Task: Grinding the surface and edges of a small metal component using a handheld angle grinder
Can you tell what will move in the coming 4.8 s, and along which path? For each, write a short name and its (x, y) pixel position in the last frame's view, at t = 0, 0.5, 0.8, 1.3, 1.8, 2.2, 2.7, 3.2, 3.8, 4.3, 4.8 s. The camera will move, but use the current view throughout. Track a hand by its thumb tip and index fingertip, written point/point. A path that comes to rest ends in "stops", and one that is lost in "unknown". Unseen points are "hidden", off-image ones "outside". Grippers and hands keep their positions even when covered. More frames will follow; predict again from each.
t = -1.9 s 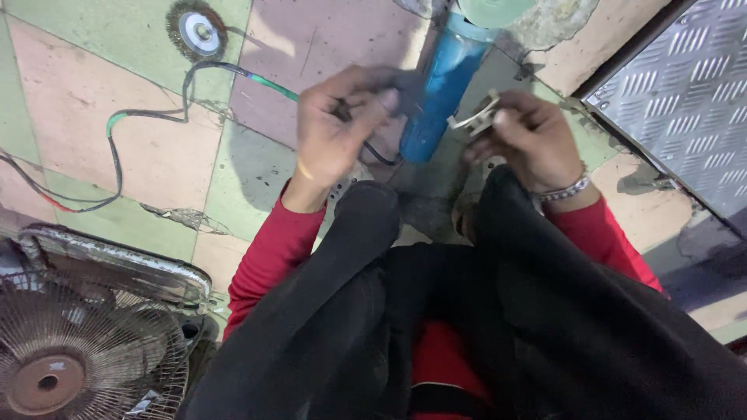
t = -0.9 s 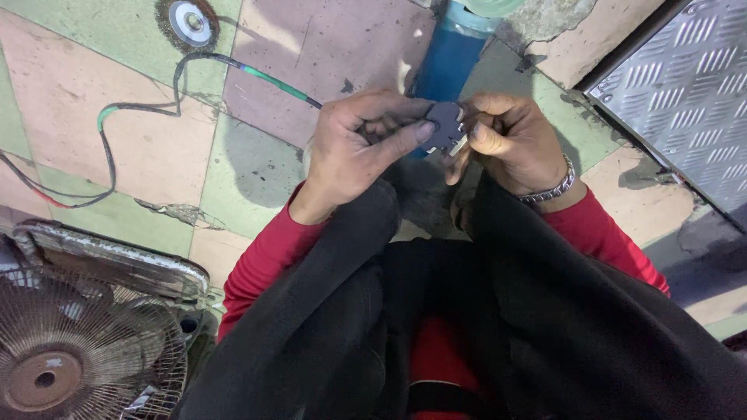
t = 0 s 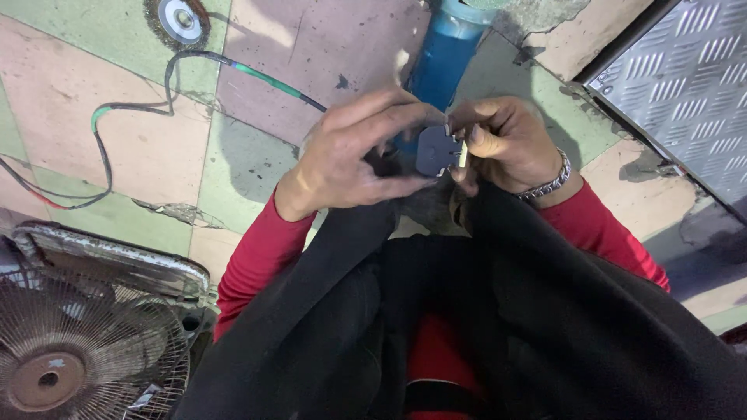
blue angle grinder: (449, 44) (449, 44) (449, 44) (449, 44) (449, 44) (449, 44) (449, 44) (454, 48) outside outside (523, 80)
small dark metal brake pad: (435, 150) (436, 152) (436, 154) (433, 161) (436, 163) (472, 147) (399, 97) (421, 118) hidden hidden (328, 36)
silver metal spring clip: (460, 152) (461, 154) (459, 154) (462, 161) (461, 162) (492, 130) (547, 65) hidden hidden hidden hidden
left hand: (429, 175)/(438, 113) (433, 170)/(436, 120) (431, 176)/(435, 123) (432, 176)/(437, 129) (432, 186)/(435, 136) (408, 165)/(402, 129) (391, 106)/(383, 111) (438, 127)/(437, 112) (445, 177)/(450, 162) (444, 176)/(438, 167) (315, 51)/(310, 17)
right hand: (472, 134)/(453, 133) (471, 138)/(448, 136) (472, 140)/(451, 142) (476, 152)/(454, 147) (473, 149)/(453, 147) (506, 134)/(494, 130) (555, 70)/(562, 65) (467, 70)/(470, 42) outside outside (489, 126)/(514, 62)

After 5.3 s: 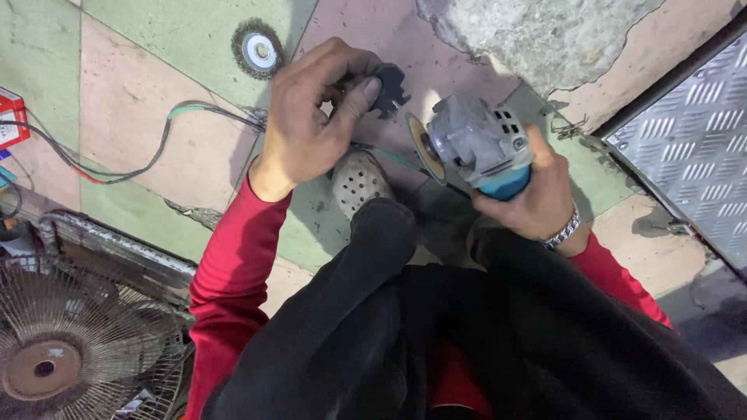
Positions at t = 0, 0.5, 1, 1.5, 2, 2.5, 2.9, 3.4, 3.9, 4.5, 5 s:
blue angle grinder: (490, 157) (489, 157) (488, 156) (489, 158) (490, 157) (490, 158) (491, 156) (503, 147) (497, 151) stops
small dark metal brake pad: (388, 89) (396, 99) (396, 102) (397, 106) (399, 106) (397, 108) (399, 107) (352, 74) (377, 85) (391, 98) (389, 100)
left hand: (376, 86)/(378, 72) (385, 95)/(391, 81) (385, 101)/(391, 86) (385, 105)/(392, 88) (385, 106)/(393, 93) (381, 109)/(391, 94) (388, 107)/(393, 93) (346, 93)/(340, 66) (361, 100)/(362, 72) (374, 107)/(377, 88) (371, 111)/(377, 91)
right hand: (478, 193)/(502, 142) (475, 195)/(500, 135) (478, 192)/(509, 127) (477, 191)/(503, 133) (472, 191)/(499, 135) (475, 197)/(499, 139) (477, 196)/(500, 142) (483, 190)/(507, 128) (479, 191)/(506, 134) (478, 197)/(501, 138) (477, 195)/(499, 133)

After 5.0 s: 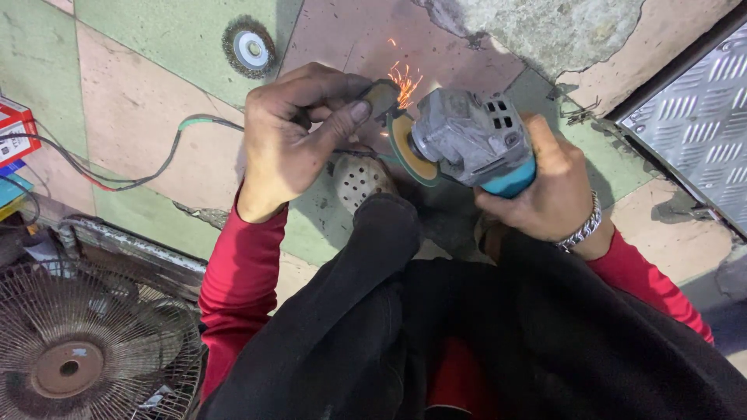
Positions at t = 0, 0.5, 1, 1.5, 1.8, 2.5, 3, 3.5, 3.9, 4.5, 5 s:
blue angle grinder: (488, 152) (496, 154) (480, 134) (480, 133) (481, 129) (494, 133) (489, 133) (487, 133) (484, 133) (498, 136) (497, 132)
small dark metal brake pad: (379, 99) (368, 87) (365, 82) (368, 82) (372, 80) (376, 76) (378, 79) (380, 85) (379, 88) (358, 74) (366, 84)
left hand: (361, 112)/(366, 91) (353, 101)/(354, 81) (354, 92)/(345, 81) (353, 89)/(347, 77) (358, 87)/(356, 77) (361, 83)/(363, 66) (363, 86)/(366, 68) (363, 92)/(365, 75) (362, 95)/(366, 77) (346, 80)/(343, 62) (354, 96)/(338, 50)
right hand: (480, 191)/(501, 126) (481, 193)/(513, 134) (475, 154)/(519, 104) (481, 155)/(517, 100) (478, 153)/(519, 96) (480, 183)/(512, 104) (480, 180)/(510, 106) (475, 186)/(503, 104) (474, 188)/(500, 107) (487, 187)/(506, 126) (485, 184)/(511, 115)

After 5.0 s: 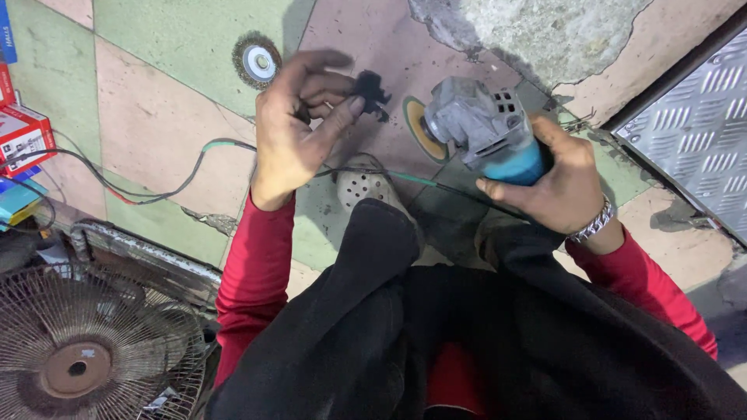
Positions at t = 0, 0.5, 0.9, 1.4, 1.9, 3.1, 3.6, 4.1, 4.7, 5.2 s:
blue angle grinder: (493, 135) (482, 138) (481, 140) (487, 137) (542, 84) (512, 73) stops
small dark metal brake pad: (369, 92) (382, 93) (382, 93) (363, 57) (395, 49) (396, 50) (432, 95) (485, 158) (480, 159) (482, 166)
silver metal spring clip: (575, 121) (575, 121) (575, 121) (575, 121) hidden (588, 136) (564, 149) (518, 165) (511, 165) (511, 170)
left hand: (358, 104)/(343, 61) (365, 107)/(363, 74) (366, 107)/(366, 78) (345, 71)/(342, 43) (492, 209)/(514, 152) (420, 76)/(395, 39) (435, 104)/(431, 85) (482, 166)/(481, 141) (474, 164)/(469, 137) (476, 172)/(469, 146)
right hand: (485, 187)/(508, 121) (474, 192)/(496, 123) (473, 196)/(492, 123) (481, 190)/(495, 131) (528, 85)/(528, 66) (566, 144)/(587, 122) (573, 154)/(576, 138) (527, 176)/(504, 160) (507, 176)/(500, 156) (501, 182)/(504, 171)

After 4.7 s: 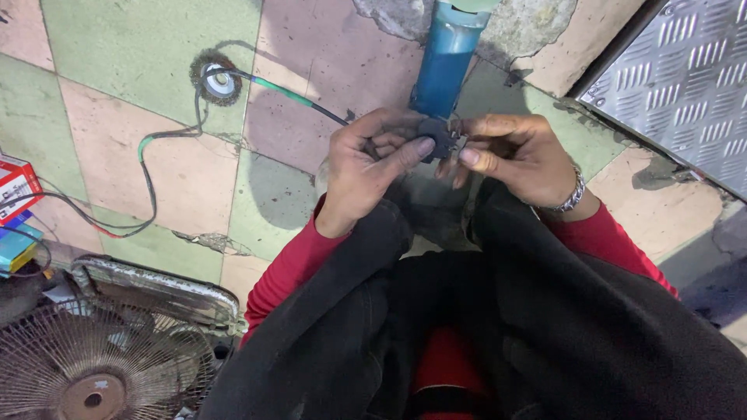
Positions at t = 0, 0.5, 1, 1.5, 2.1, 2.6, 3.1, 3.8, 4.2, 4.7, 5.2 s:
small dark metal brake pad: (434, 139) (437, 145) (437, 145) (439, 151) (435, 148) (436, 156) (433, 149) (441, 141) (431, 137) (430, 144) (431, 145)
silver metal spring clip: (456, 140) (458, 145) (456, 146) (457, 151) (453, 149) (456, 158) (453, 149) (449, 157) (449, 147) stops
left hand: (428, 144)/(421, 119) (430, 153)/(422, 128) (431, 152)/(424, 119) (432, 156)/(426, 123) (429, 154)/(424, 123) (433, 164)/(430, 131) (433, 157)/(426, 124) (425, 157)/(427, 136) (427, 158)/(410, 103) (413, 154)/(404, 109) (413, 154)/(410, 117)
right hand: (466, 153)/(457, 133) (462, 160)/(463, 147) (461, 160)/(451, 145) (462, 163)/(459, 146) (461, 159)/(454, 139) (455, 176)/(451, 159) (457, 165)/(461, 141) (468, 159)/(467, 151) (453, 154)/(461, 137) (448, 156)/(454, 142) (450, 155)/(462, 138)

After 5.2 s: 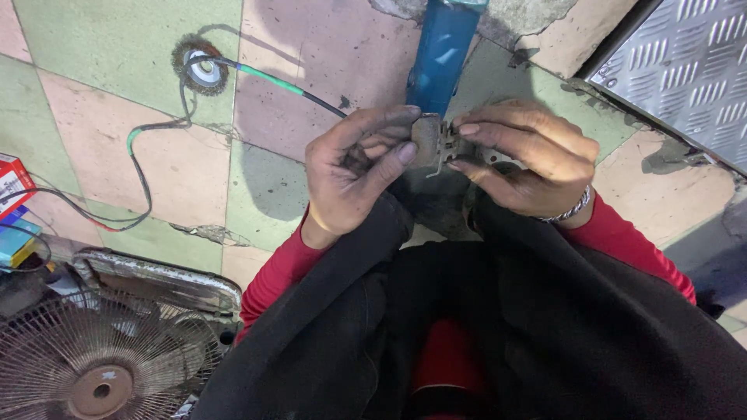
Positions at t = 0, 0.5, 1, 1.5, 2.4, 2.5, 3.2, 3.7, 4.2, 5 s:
small dark metal brake pad: (427, 140) (428, 141) (427, 139) (428, 140) (432, 143) (429, 143) (428, 143) (426, 141) (428, 136) (352, 23)
silver metal spring clip: (445, 149) (446, 150) (445, 147) (446, 148) (454, 145) (452, 147) (451, 147) (450, 145) (454, 139) (542, 68)
left hand: (409, 151)/(405, 111) (413, 151)/(407, 110) (413, 152)/(407, 112) (411, 150)/(404, 113) (427, 158)/(411, 149) (422, 154)/(408, 149) (423, 152)/(405, 156) (423, 150)/(403, 153) (423, 144)/(416, 127) (350, 41)/(343, 14)
right hand: (447, 152)/(460, 133) (449, 154)/(462, 138) (449, 149)/(464, 132) (449, 152)/(466, 128) (468, 144)/(464, 136) (466, 145)/(464, 138) (460, 146)/(463, 140) (458, 144)/(461, 136) (465, 144)/(463, 138) (529, 84)/(545, 59)

